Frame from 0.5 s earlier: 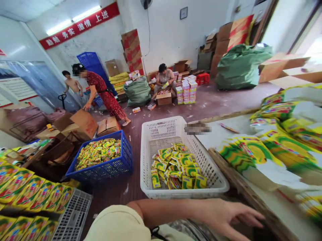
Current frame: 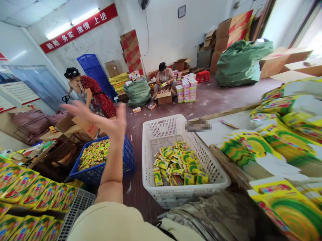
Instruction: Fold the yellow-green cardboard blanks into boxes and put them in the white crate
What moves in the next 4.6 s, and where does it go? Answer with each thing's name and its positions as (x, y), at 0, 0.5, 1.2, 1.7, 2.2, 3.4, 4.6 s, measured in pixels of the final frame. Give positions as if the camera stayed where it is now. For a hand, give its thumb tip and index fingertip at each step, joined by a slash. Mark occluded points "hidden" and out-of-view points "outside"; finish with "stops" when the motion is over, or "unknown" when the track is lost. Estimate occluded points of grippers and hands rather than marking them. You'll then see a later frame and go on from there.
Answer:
yellow-green cardboard box blank: hidden (267, 198) (236, 193) (270, 216) (253, 223) (317, 221) (298, 189)

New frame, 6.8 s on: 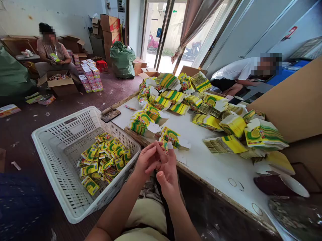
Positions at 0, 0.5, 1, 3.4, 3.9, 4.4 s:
yellow-green cardboard box blank: (166, 144) (166, 144) (166, 144) (152, 161) (152, 162) (159, 157)
left hand: (156, 148)/(161, 144) (157, 146)/(160, 141) (154, 141)/(157, 141) (149, 158)/(159, 154) (149, 151)/(151, 154) (154, 150)/(151, 152)
right hand: (160, 170)/(169, 143) (164, 165)/(168, 140) (162, 164)/(166, 138) unknown

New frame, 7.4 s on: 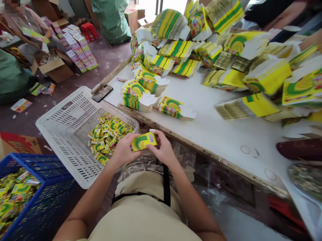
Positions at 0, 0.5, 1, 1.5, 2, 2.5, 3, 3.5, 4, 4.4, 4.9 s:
yellow-green cardboard box blank: (173, 106) (171, 105) (135, 132) (127, 139) (126, 137) (122, 137) (135, 135) (138, 133) (141, 145) (145, 151) (143, 145)
yellow-green cardboard box blank: hidden hidden hidden (168, 110) (170, 117) stops
left hand: (143, 149)/(141, 136) (140, 150)/(139, 139) (139, 129)/(145, 123) (128, 133)/(131, 130) (116, 131)/(132, 124) (116, 131)/(128, 130) (123, 133)/(133, 130) (133, 130)/(133, 133) (141, 160)/(141, 136) (146, 161)/(146, 139) (144, 157)/(147, 141)
right hand: (146, 145)/(149, 132) (177, 112)/(178, 106) (147, 144)/(151, 133) (168, 109)/(172, 111) (145, 137)/(145, 132) (133, 150)/(133, 140) (140, 144)/(140, 137) (142, 142)/(144, 145) (143, 149)/(138, 150) (143, 147)/(141, 138) (142, 152)/(141, 138)

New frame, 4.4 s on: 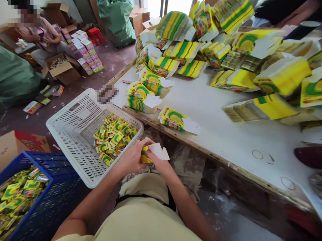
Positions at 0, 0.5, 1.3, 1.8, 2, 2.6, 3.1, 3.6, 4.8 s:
yellow-green cardboard box blank: (149, 153) (147, 147) (148, 145) (118, 135) hidden hidden hidden hidden hidden
yellow-green cardboard box blank: (175, 118) (175, 118) (175, 118) (173, 116) (172, 116) (139, 139) (153, 141) (150, 148) (147, 150)
left hand: (150, 163)/(150, 141) (148, 159)/(151, 142) (147, 151)/(149, 139) (125, 140)/(117, 128) (147, 153)/(146, 144) (141, 134)/(145, 138) (146, 137)/(149, 139) (152, 161)/(150, 145) (147, 158)/(145, 145)
right hand: (147, 149)/(145, 139) (146, 153)/(145, 140) (150, 151)/(148, 148) (180, 123)/(182, 118) (180, 123)/(185, 118) (143, 159)/(147, 148) (155, 151)/(157, 152) (151, 153)/(152, 145) (152, 155)/(148, 148)

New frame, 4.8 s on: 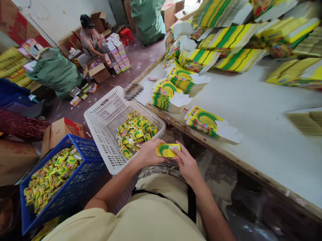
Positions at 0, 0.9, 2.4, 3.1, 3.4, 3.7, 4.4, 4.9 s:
yellow-green cardboard box blank: (206, 122) (206, 122) (174, 141) (177, 151) (185, 157) (179, 154) (173, 149) (140, 131)
left hand: (168, 159)/(166, 145) (169, 154)/(167, 140) (167, 137)/(175, 135) (176, 166)/(178, 145) (182, 170)/(185, 150) (178, 167)/(183, 146) (174, 159)/(175, 143) (148, 140)/(143, 123)
right hand: (174, 156)/(169, 149) (169, 154)/(178, 138) (176, 154)/(180, 146) (177, 157)/(186, 146) unknown

